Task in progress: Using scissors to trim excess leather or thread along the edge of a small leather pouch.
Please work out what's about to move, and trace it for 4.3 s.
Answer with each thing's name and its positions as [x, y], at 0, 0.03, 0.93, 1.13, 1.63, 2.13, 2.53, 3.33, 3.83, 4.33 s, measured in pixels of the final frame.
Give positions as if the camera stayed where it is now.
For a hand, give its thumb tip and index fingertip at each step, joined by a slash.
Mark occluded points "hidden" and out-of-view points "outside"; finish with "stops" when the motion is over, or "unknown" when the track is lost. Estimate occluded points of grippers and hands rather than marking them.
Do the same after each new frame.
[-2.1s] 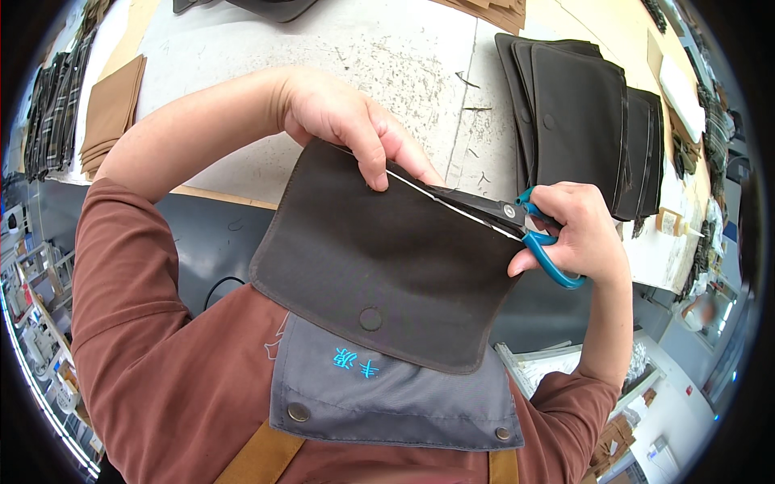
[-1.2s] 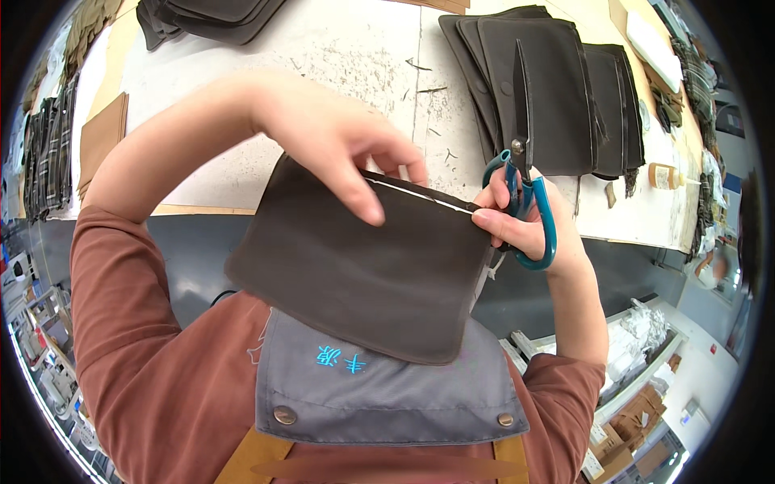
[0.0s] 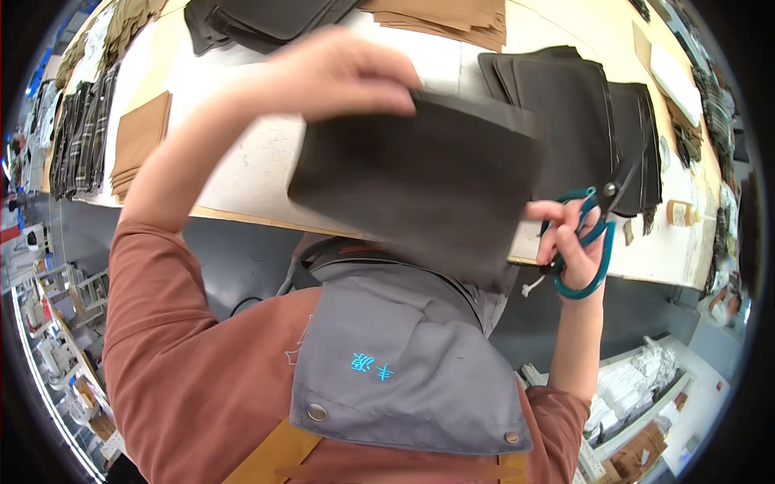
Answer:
teal-handled scissors: [603, 203] [611, 202] [620, 294] [630, 340] [612, 329] [612, 198] [668, 168] [706, 293] [609, 243] [516, 254]
dark leather pouch piece: [418, 181] [413, 133] outside stops
dark leather pouch piece: [569, 121] [569, 121] [569, 121] [569, 121] [569, 121] [569, 121] [570, 122] [580, 243] [417, 202] [350, 212]
left hand: [397, 102]/[401, 92] [386, 61]/[390, 51] [491, 341]/[525, 322] [503, 265]/[517, 261] [555, 201]/[581, 158] [550, 204]/[573, 179] [535, 194]/[553, 130] [468, 145]/[552, 190] [370, 247]/[403, 213] [317, 278]/[334, 226]
right hand: [550, 232]/[566, 232] [565, 226]/[576, 228] [587, 304]/[584, 303] [597, 343]/[596, 341] [589, 316]/[592, 329] [602, 201]/[617, 206] [646, 165]/[651, 173] [672, 272]/[680, 275] [546, 251]/[570, 250] [485, 275]/[508, 270]

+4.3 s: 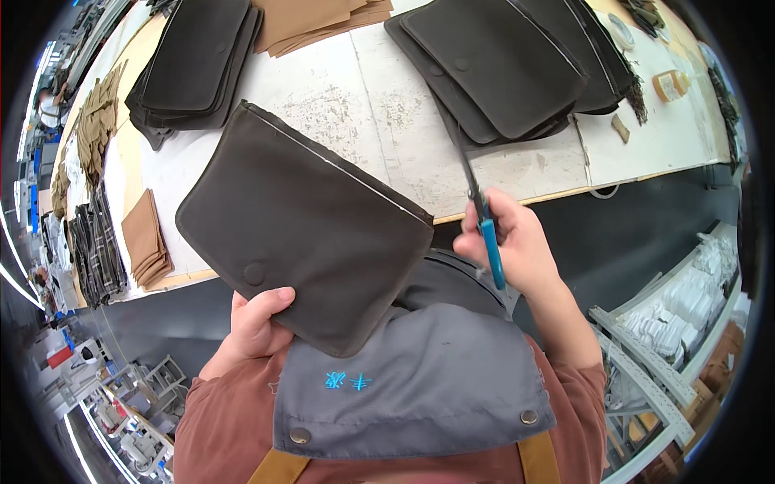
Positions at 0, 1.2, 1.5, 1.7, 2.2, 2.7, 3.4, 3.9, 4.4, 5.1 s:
teal-handled scissors: [480, 206] [480, 250] [481, 250] [480, 248] [476, 243] [479, 241] [476, 238] [478, 237] [480, 228] [479, 228]
dark leather pouch piece: [309, 227] [313, 226] [314, 225] [313, 226] [316, 226] [314, 224] [316, 223] [319, 221] stops
left hand: [285, 293]/[291, 245] [293, 292]/[303, 250] [295, 291]/[304, 249] [296, 291]/[304, 250] [301, 290]/[311, 249] [302, 291]/[314, 250] [310, 291]/[320, 254] [313, 289]/[324, 252] [317, 288]/[331, 250] unknown
right hand: [451, 240]/[481, 225] [469, 302]/[511, 261] [469, 302]/[513, 263] [468, 301]/[513, 264] [463, 296]/[502, 248] [467, 294]/[512, 256] [458, 289]/[499, 244] [459, 285]/[507, 251] [461, 281]/[499, 237] [459, 274]/[501, 238]

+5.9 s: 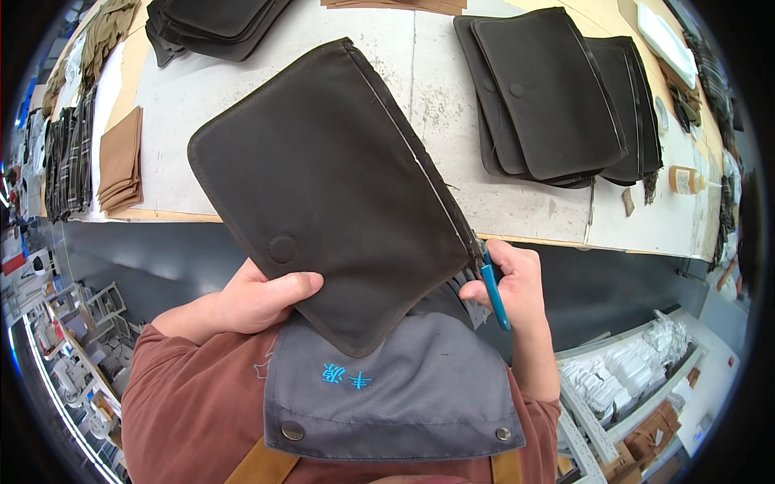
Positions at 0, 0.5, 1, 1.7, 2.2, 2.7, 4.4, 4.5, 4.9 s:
teal-handled scissors: [482, 257] [475, 245] [475, 243] [468, 231] [469, 228] [468, 223] [465, 201] stops
dark leather pouch piece: [331, 197] [335, 202] [335, 200] [337, 203] [337, 198] [336, 191] hidden [347, 198] [350, 200]
left hand: [315, 276]/[341, 243] [319, 279]/[345, 250] [321, 285]/[342, 242] [321, 281]/[349, 258] [323, 278]/[351, 255] [285, 220]/[327, 195] unknown
right hand: [449, 298]/[499, 275] [438, 285]/[492, 258] [439, 284]/[496, 266] [426, 267]/[486, 248] [429, 261]/[486, 252] [429, 256]/[487, 247] [431, 240]/[489, 229] stops

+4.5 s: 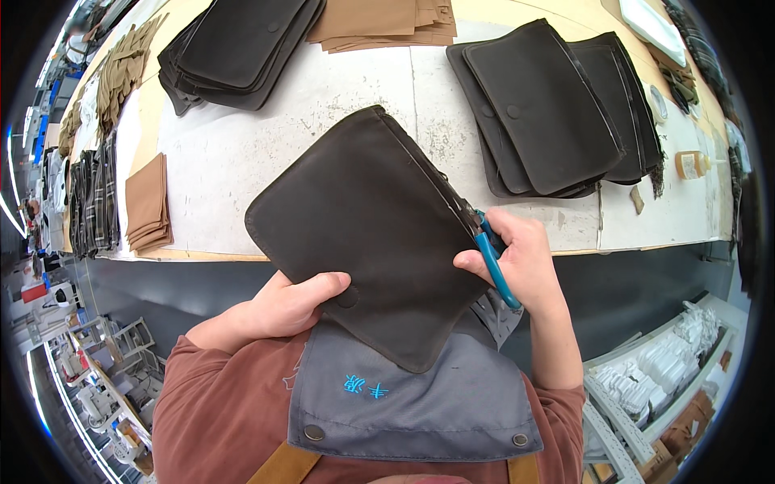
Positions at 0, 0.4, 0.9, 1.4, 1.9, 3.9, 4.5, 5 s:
teal-handled scissors: [475, 225] [477, 226] [473, 211] [474, 212] [473, 205] [466, 193] [526, 197] [539, 181]
dark leather pouch piece: [367, 234] [370, 235] [374, 236] [378, 237] [378, 235] hidden [364, 228] [394, 279]
right hand: [448, 264]/[502, 251] [450, 266]/[503, 253] [443, 251]/[496, 234] [445, 251]/[499, 239] [443, 244]/[493, 223] [433, 229]/[491, 222] [475, 240]/[501, 226] [501, 223]/[524, 211]

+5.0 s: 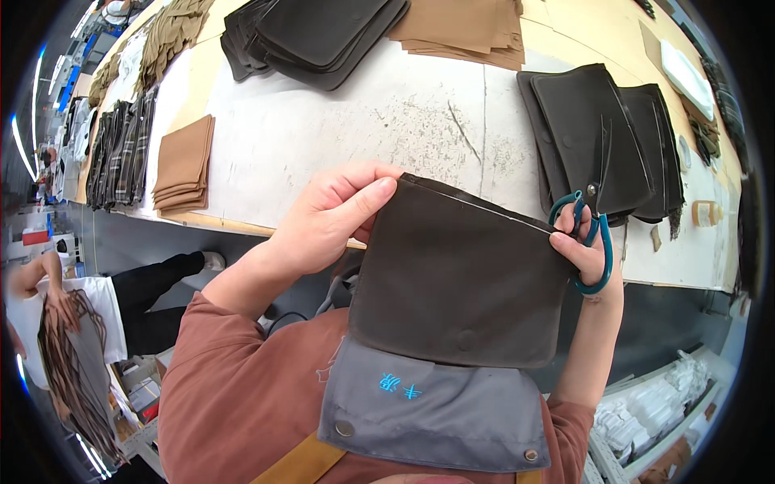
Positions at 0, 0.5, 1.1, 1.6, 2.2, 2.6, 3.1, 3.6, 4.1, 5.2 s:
teal-handled scissors: [590, 206] [524, 175] [495, 152] [481, 156] [481, 156] [481, 156] [481, 156] [481, 156] [484, 167] [505, 232]
dark leather pouch piece: [460, 272] [427, 241] [396, 227] [386, 226] [389, 221] [386, 219] [366, 215] [346, 193] [372, 215] [404, 248]
left hand: [385, 179]/[413, 189] [349, 175]/[366, 174] [328, 171]/[339, 172] [331, 174]/[338, 173] [338, 170]/[339, 171] [333, 165]/[334, 165] [318, 157]/[335, 159] [301, 205]/[327, 188] [312, 223]/[346, 209] [355, 286]/[392, 248]
right hand: [552, 238]/[571, 230] [504, 196]/[533, 197] [494, 184]/[518, 172] [410, 188]/[429, 150] [350, 255]/[338, 206] [352, 248]/[339, 201] [370, 155]/[377, 158] [423, 123]/[426, 123] [499, 207]/[515, 181] [483, 274]/[521, 255]

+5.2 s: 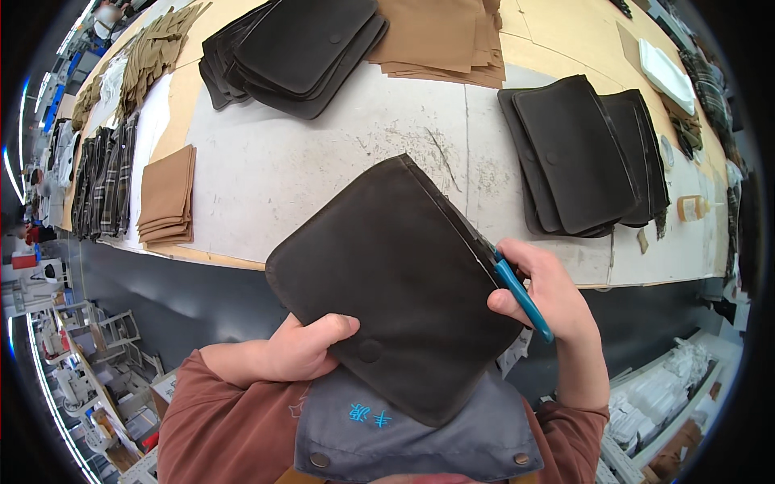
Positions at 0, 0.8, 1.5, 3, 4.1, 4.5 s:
teal-handled scissors: [496, 260] [494, 257] [494, 257] [571, 251] [575, 263] [538, 333]
dark leather pouch piece: [397, 284] [399, 284] [398, 284] [410, 294] [425, 302] [419, 308]
left hand: [352, 325]/[385, 284] [357, 326]/[389, 284] [357, 327]/[390, 288] [338, 300]/[369, 282] [375, 325]/[389, 285] [365, 335]/[381, 290]
right hand: [477, 304]/[512, 280] [471, 305]/[516, 287] [471, 303]/[514, 284] [528, 293]/[543, 284] [535, 294]/[545, 289] [521, 378]/[541, 343]

